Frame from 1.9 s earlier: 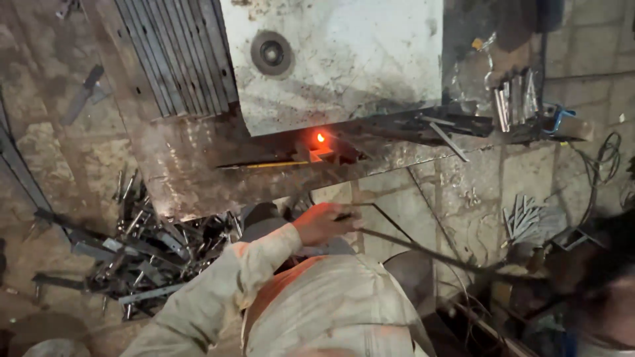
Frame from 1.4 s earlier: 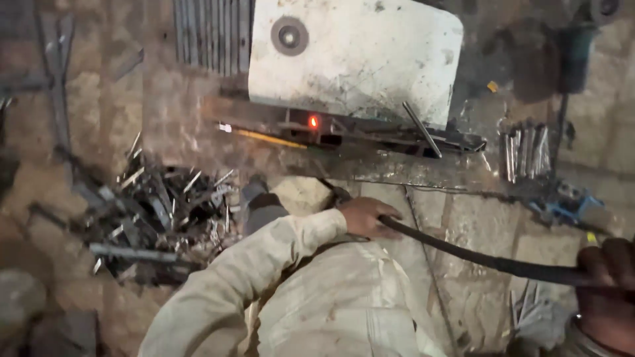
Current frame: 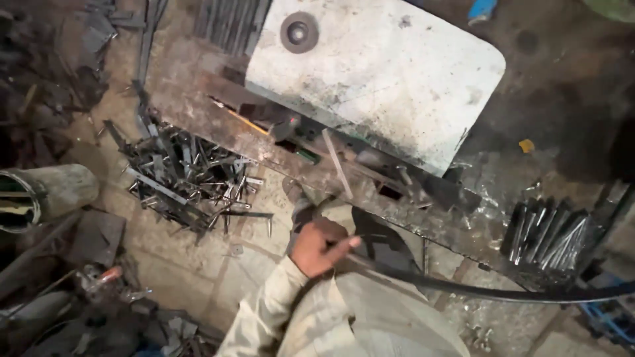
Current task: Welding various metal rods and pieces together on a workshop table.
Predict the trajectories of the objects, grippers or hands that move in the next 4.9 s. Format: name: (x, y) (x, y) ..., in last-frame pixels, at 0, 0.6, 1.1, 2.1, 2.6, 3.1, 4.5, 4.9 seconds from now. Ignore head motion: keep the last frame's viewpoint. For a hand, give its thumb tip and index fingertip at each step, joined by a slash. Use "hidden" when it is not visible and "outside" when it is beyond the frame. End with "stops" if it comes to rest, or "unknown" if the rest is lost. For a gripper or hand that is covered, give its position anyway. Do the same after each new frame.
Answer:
black welding torch with cable: hidden (397, 128) (384, 131) (377, 131) (382, 132) (381, 128) (382, 132) (386, 128)
steel rod T-handle: (337, 163) (349, 181) (349, 174) (344, 167) stops
left hand: (352, 240)/(340, 245) (350, 197)/(345, 194) (361, 188)/(343, 169) (356, 184)/(351, 173) (361, 179)/(349, 163) (354, 180)/(346, 166) stops

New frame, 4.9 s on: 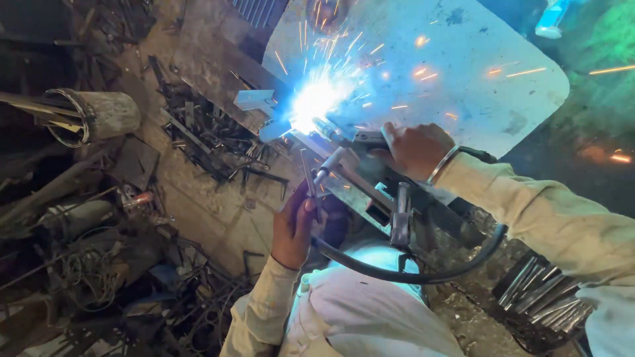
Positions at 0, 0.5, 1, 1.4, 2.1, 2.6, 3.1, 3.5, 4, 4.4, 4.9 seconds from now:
black welding torch with cable: (371, 140) (368, 137) (375, 139) (369, 137) (366, 136) (376, 113) (371, 119) (372, 116) (363, 113) stops
right hand: (372, 155)/(392, 133) (369, 154)/(392, 135) (377, 155)/(397, 134) (371, 154)/(391, 133) (365, 152)/(388, 134) (379, 118)/(390, 133) (378, 119)/(387, 136) (379, 119)/(387, 139) (371, 116)/(385, 136) (371, 114)/(387, 135) (370, 114)/(373, 127)

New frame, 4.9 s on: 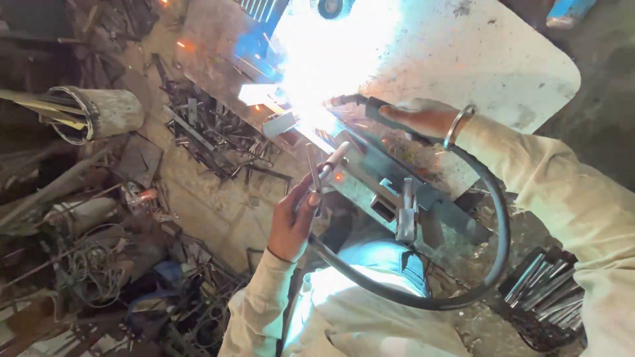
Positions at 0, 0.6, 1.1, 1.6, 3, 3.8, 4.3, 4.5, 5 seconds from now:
black welding torch with cable: (377, 109) (384, 102) (383, 106) (384, 101) outside outside outside outside (634, 233)
steel rod T-handle: (315, 178) (321, 180) (325, 180) (322, 181) (314, 222) (411, 229) stops
left hand: (317, 197)/(315, 174) (320, 195)/(321, 170) (322, 197)/(320, 172) (321, 195)/(320, 169) (320, 199)/(310, 163) (379, 198)/(380, 183) (362, 171)/(369, 158) (352, 181)/(359, 166) (311, 209)/(315, 194)
right hand: (385, 113)/(388, 125) (389, 105)/(406, 127) (388, 109)/(411, 132) (389, 106)/(415, 127) outside unknown

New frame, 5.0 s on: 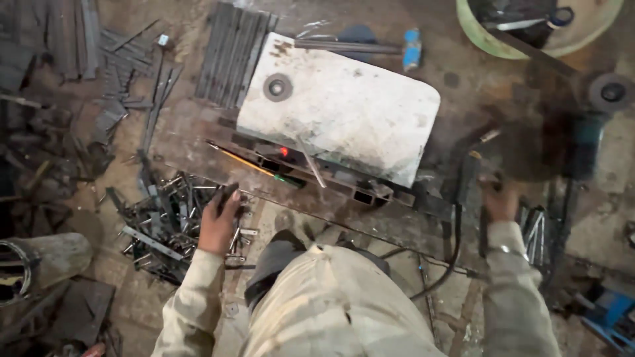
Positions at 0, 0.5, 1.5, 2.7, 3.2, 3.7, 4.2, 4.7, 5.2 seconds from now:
left hand: (237, 195)/(240, 189) (286, 147)/(282, 132) (286, 135)/(293, 125) (291, 116)/(292, 103) (286, 142)/(292, 131) (283, 155)/(291, 141) (283, 149)/(290, 136) (276, 147)/(284, 134) (285, 156)/(281, 138)
right hand: (483, 179)/(496, 171) (303, 160)/(333, 136) (308, 163)/(330, 170) (374, 166)/(400, 172) (294, 217)/(314, 224) (316, 196)/(320, 199) (312, 208)/(325, 205) (319, 225)/(337, 227) (351, 231)/(380, 233)

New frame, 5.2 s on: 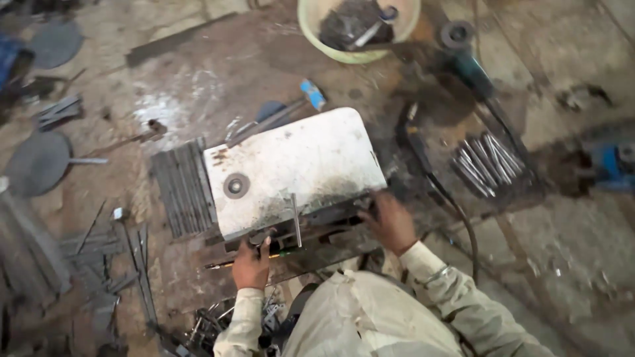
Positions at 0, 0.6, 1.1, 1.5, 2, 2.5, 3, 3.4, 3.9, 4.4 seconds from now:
flat steel bar with welded pin: hidden hidden hidden (262, 272) (257, 279) (266, 328) hidden hidden hidden hidden
left hand: (267, 240)/(250, 235) (272, 254)/(254, 254) (270, 260)/(252, 256) (271, 270)/(255, 266) (262, 277)/(239, 275) (252, 317)/(261, 326) (273, 318)/(280, 314) (245, 266)/(241, 260) (342, 250)/(339, 244) (325, 228)/(323, 228)
right hand: (364, 214)/(377, 189) (356, 203)/(359, 184) (371, 203)/(374, 180) (360, 180)/(363, 168) (254, 252)/(257, 249) (405, 132)/(406, 128) (425, 226)/(420, 226) (405, 174)/(405, 165) (360, 225)/(362, 224) (347, 203)/(346, 202)

